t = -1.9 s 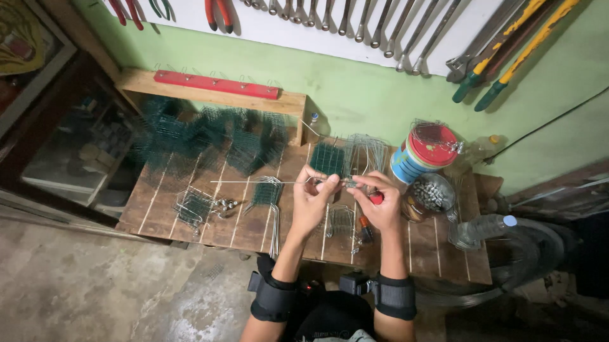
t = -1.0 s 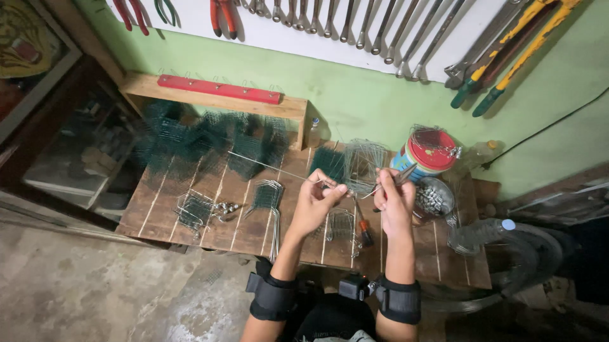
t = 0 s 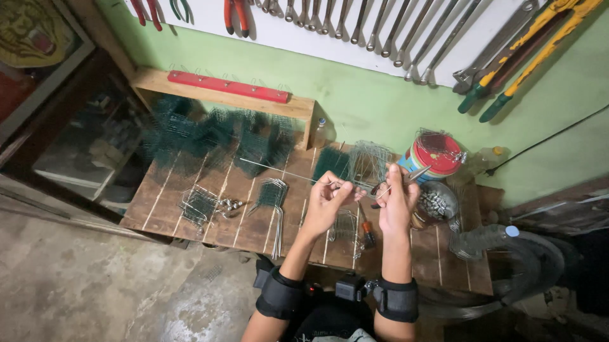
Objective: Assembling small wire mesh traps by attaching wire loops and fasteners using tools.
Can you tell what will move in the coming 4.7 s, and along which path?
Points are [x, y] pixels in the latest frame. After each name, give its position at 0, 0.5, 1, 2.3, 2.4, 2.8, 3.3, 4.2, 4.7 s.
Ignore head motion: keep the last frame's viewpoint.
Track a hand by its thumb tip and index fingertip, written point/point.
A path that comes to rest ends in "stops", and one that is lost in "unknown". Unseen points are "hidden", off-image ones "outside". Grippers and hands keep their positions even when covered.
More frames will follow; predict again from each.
long bent metal wire: [362, 193] [371, 196] [374, 197] [368, 191] [365, 189] [363, 188] [357, 183] [353, 184] [356, 191]
red-handled pliers: [400, 184] [408, 188] [410, 189] [409, 186] [406, 186] [406, 185] [388, 198] [383, 196] [402, 186]
right hand: [396, 169]/[389, 167] [401, 170]/[397, 169] [400, 171]/[399, 171] [396, 175]/[395, 169] [391, 177]/[389, 169] [390, 175]/[388, 170] [367, 195]/[376, 177] [361, 194]/[370, 176] [390, 176]/[392, 161]

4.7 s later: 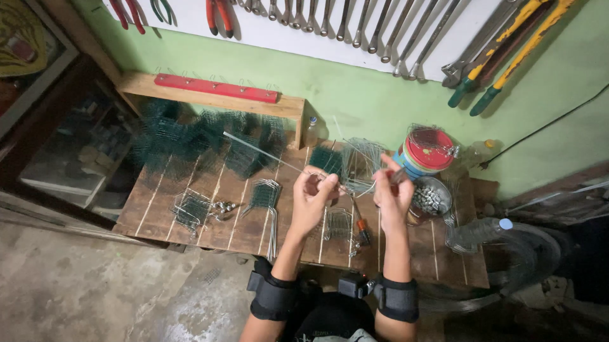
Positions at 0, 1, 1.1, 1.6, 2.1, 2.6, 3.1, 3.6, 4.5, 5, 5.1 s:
long bent metal wire: [346, 190] [354, 198] [354, 198] [359, 197] [358, 198] [359, 199] [359, 200] [359, 196] [349, 181] stops
red-handled pliers: [393, 183] [394, 184] [395, 184] [400, 185] [397, 186] [397, 187] [398, 187] [400, 186] [379, 193] stops
left hand: [333, 178]/[328, 179] [356, 182]/[337, 180] [356, 181]/[338, 181] [354, 179]/[343, 176] [350, 178]/[341, 177] [351, 180]/[344, 178] [349, 180]/[345, 180] [349, 180]/[343, 181] [339, 175]/[329, 178] stops
right hand: [381, 174]/[383, 158] [387, 172]/[381, 169] [388, 171]/[381, 169] [386, 172]/[384, 172] [390, 174]/[386, 175] [396, 173]/[386, 172] [390, 176]/[384, 172] [395, 171]/[389, 173] [362, 191]/[366, 179] stops

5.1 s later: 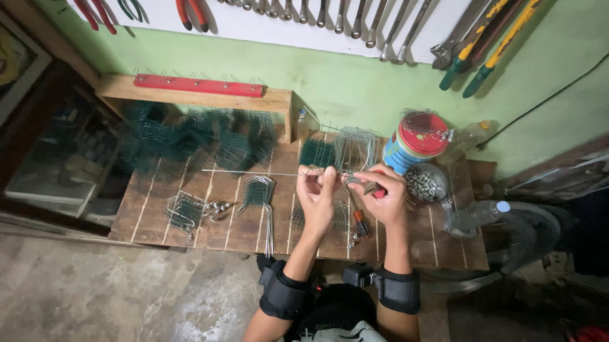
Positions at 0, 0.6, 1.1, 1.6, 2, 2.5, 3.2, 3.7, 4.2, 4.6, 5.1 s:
long bent metal wire: [341, 175] [339, 173] [345, 179] [354, 185] [358, 186] [349, 176] [343, 169] [341, 170] [335, 173] stops
red-handled pliers: [371, 188] [372, 187] [399, 174] [397, 177] [399, 177] [400, 176] [377, 179] [377, 178] [363, 187] stops
left hand: [330, 170]/[321, 175] [331, 169]/[322, 173] [334, 172]/[326, 173] [344, 176]/[334, 178] [347, 177]/[336, 179] [332, 168]/[327, 173] [323, 169]/[316, 175] [327, 171]/[320, 177] [321, 170]/[316, 175] [328, 171]/[321, 176] [326, 170]/[319, 176]
right hand: [352, 185]/[358, 174] [352, 184]/[358, 172] [392, 161]/[386, 156] [393, 163]/[387, 159] [396, 161]/[391, 162] [397, 161]/[388, 155] [358, 174]/[356, 168] [358, 171]/[356, 169] [344, 180]/[346, 166] [352, 183]/[352, 166] [347, 179]/[349, 169]

